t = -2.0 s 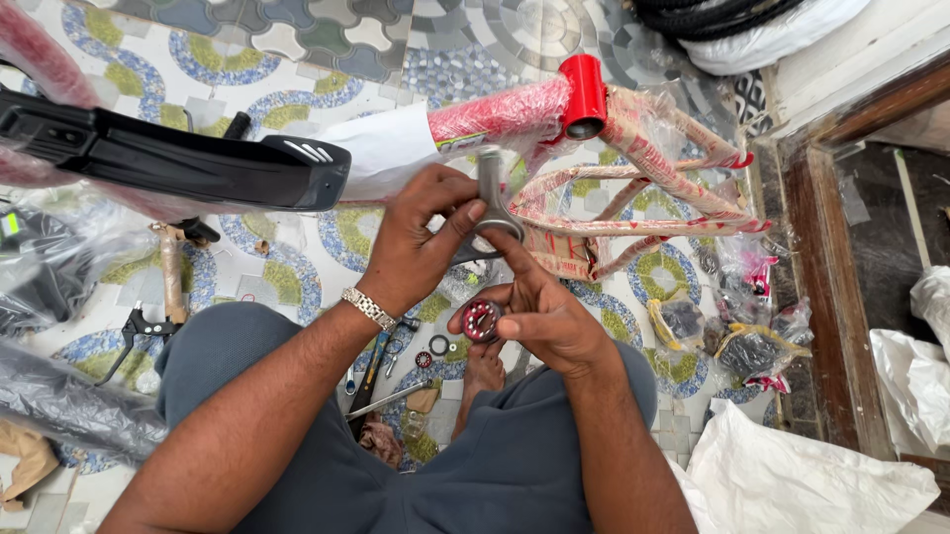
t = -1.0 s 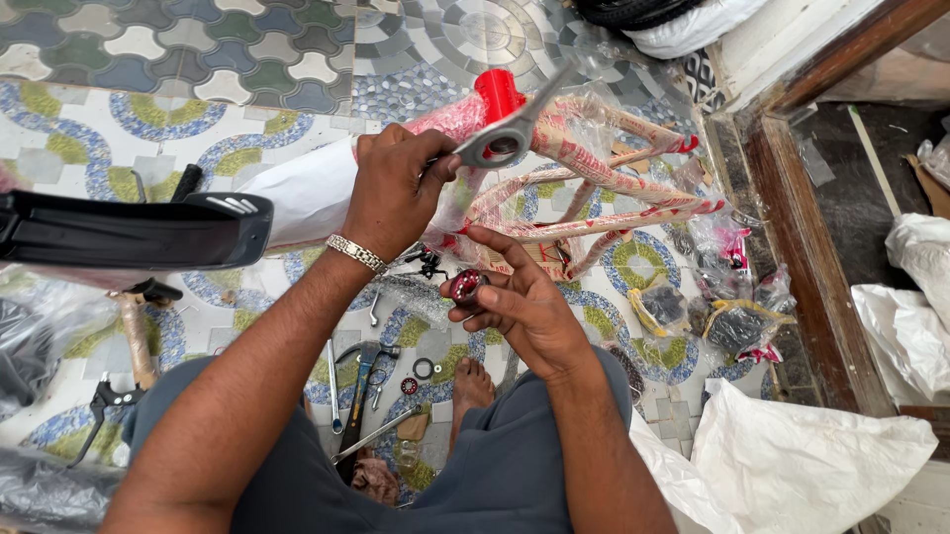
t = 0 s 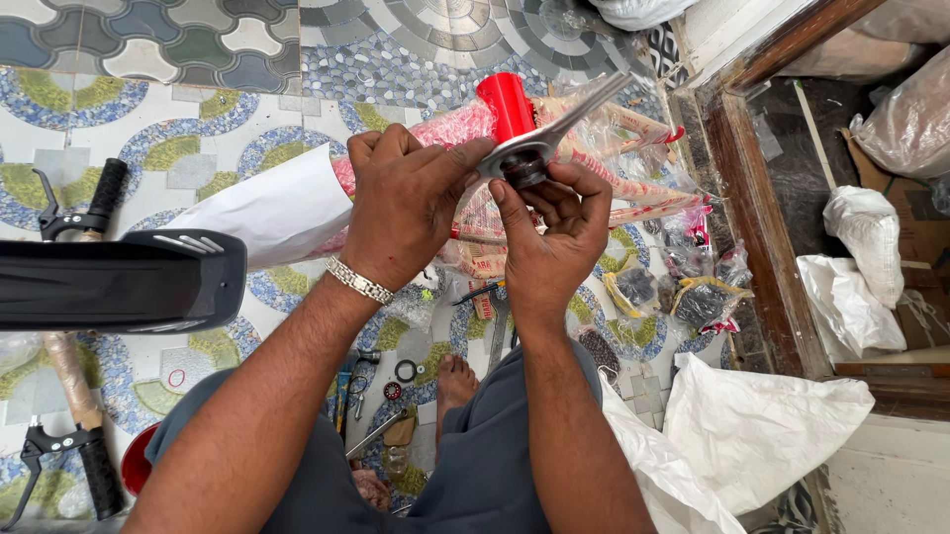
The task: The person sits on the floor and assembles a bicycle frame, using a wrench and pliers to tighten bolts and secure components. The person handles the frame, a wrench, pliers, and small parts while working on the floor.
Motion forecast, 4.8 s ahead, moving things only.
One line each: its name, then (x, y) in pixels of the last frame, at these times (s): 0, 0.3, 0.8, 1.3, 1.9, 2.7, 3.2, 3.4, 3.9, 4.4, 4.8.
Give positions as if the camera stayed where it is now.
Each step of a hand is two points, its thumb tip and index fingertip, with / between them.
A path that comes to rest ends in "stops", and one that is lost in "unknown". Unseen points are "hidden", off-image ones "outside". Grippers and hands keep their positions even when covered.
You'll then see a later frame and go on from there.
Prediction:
black bearing cup with red grease: (524, 169) (523, 165) (522, 165) (527, 164) (516, 163) (516, 165) (521, 163) (518, 165) (518, 165) (517, 161) (507, 161)
left hand: (473, 178)/(490, 140) (473, 180)/(489, 138) (473, 182)/(479, 154) (465, 181)/(475, 155) (460, 177)/(468, 150) (466, 177)/(470, 151) (468, 178)/(473, 151) (468, 179)/(472, 153) (473, 172)/(466, 161) (472, 170)/(465, 154) (473, 169)/(464, 151)
right hand: (500, 188)/(551, 170) (499, 181)/(545, 168) (494, 176)/(537, 165) (507, 166)/(539, 165) (488, 173)/(531, 155) (488, 177)/(532, 154) (498, 172)/(534, 158) (490, 178)/(532, 155) (491, 181)/(537, 157) (491, 173)/(533, 153) (497, 180)/(518, 154)

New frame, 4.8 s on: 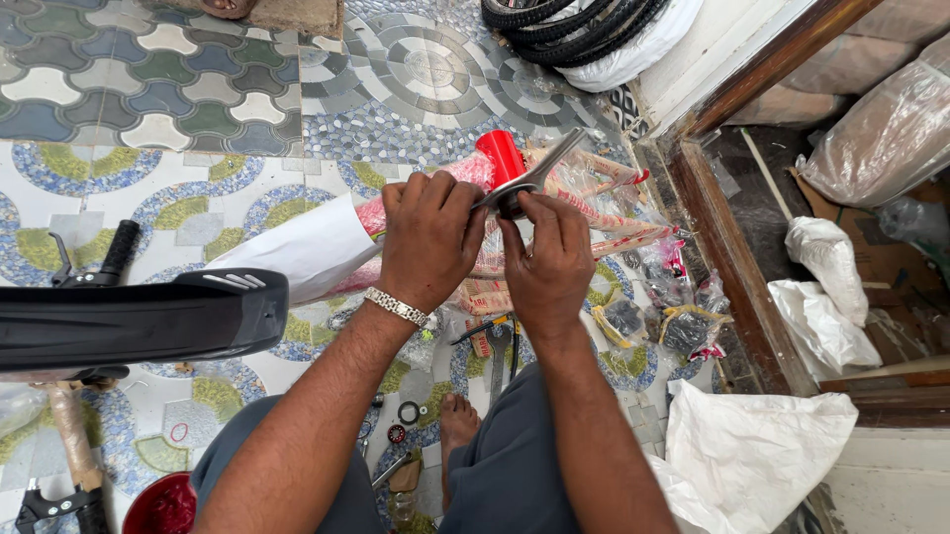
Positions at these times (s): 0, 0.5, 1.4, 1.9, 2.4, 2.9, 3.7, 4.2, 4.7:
black bearing cup with red grease: (512, 205) (515, 207) (508, 223) (505, 231) (519, 204) stops
left hand: (484, 212)/(476, 198) (488, 211)/(478, 199) (492, 209)/(487, 202) (495, 209)/(487, 203) (493, 206)/(484, 200) (494, 207)/(489, 199) (493, 210)/(492, 196) (490, 210)/(493, 196) (486, 206)/(504, 183)
right hand: (504, 220)/(522, 198) (498, 225)/(533, 199) (488, 245)/(491, 221) (503, 247)/(515, 220) (505, 222)/(540, 200) (503, 218)/(538, 201) (509, 212)/(538, 203) (504, 211)/(534, 201) (507, 208)/(528, 203)

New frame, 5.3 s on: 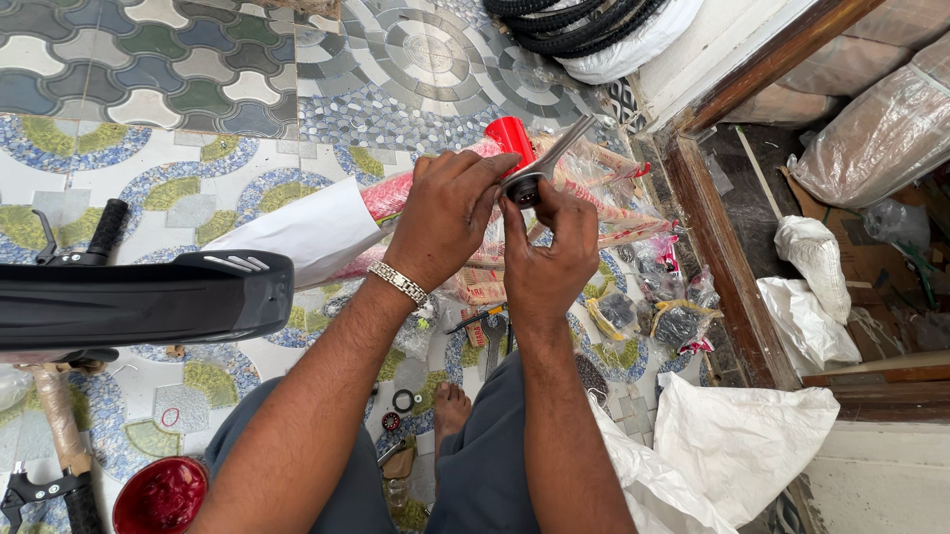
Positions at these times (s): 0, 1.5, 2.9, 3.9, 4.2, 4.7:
left hand: (494, 190)/(512, 160) (502, 196)/(513, 187) (505, 185)/(503, 179) (502, 190)/(502, 181) (500, 191)/(511, 179) (501, 191)/(501, 178)

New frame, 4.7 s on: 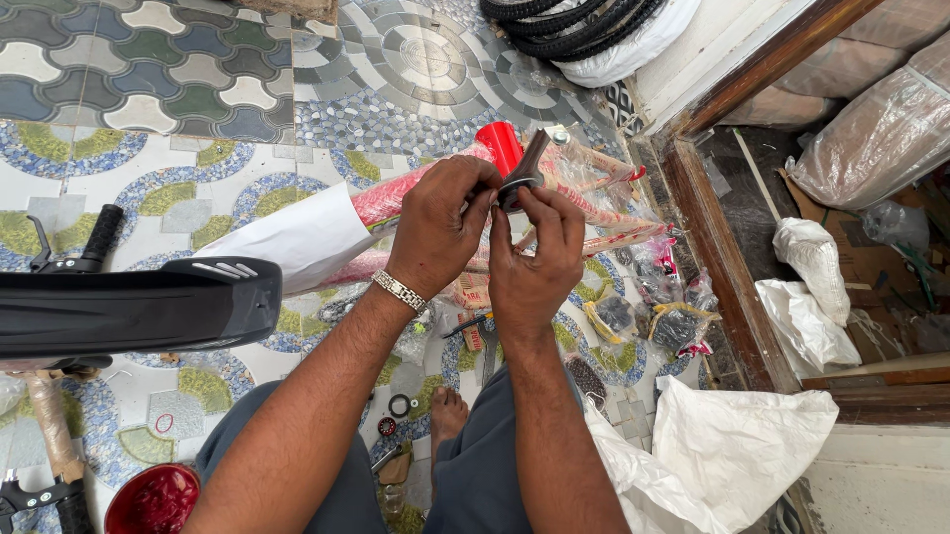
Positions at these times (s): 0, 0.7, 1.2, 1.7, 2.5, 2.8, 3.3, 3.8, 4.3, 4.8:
left hand: (491, 194)/(490, 182) (496, 193)/(494, 181) (495, 193)/(498, 181) (493, 194)/(498, 182) (493, 194)/(499, 183) (494, 196)/(500, 182) (499, 199)/(500, 188) (496, 198)/(497, 187) (498, 201)/(506, 193) (462, 253)/(495, 171)
right hand: (500, 211)/(521, 193) (502, 208)/(529, 194) (495, 211)/(526, 189) (502, 213)/(539, 198) (498, 205)/(532, 196) (494, 223)/(548, 200) (504, 213)/(541, 199) (503, 216)/(551, 202) (498, 215)/(529, 208) (505, 206)/(531, 206)

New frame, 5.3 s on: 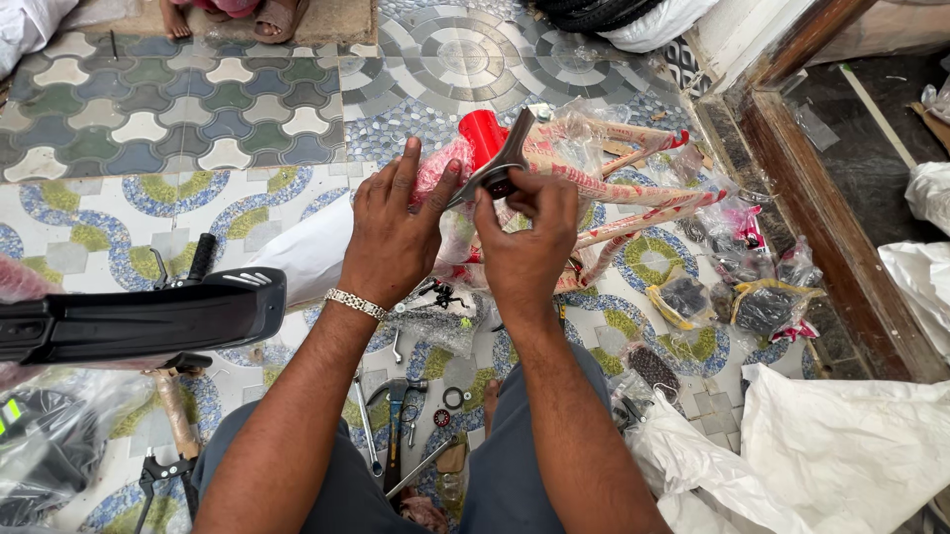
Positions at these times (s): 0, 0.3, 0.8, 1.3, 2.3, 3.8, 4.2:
right hand: (482, 192)/(513, 175) (487, 190)/(533, 174) (490, 180)/(518, 178) (476, 184)/(514, 174) (480, 200)/(510, 180) (481, 189)/(521, 181) (478, 192)/(524, 176)

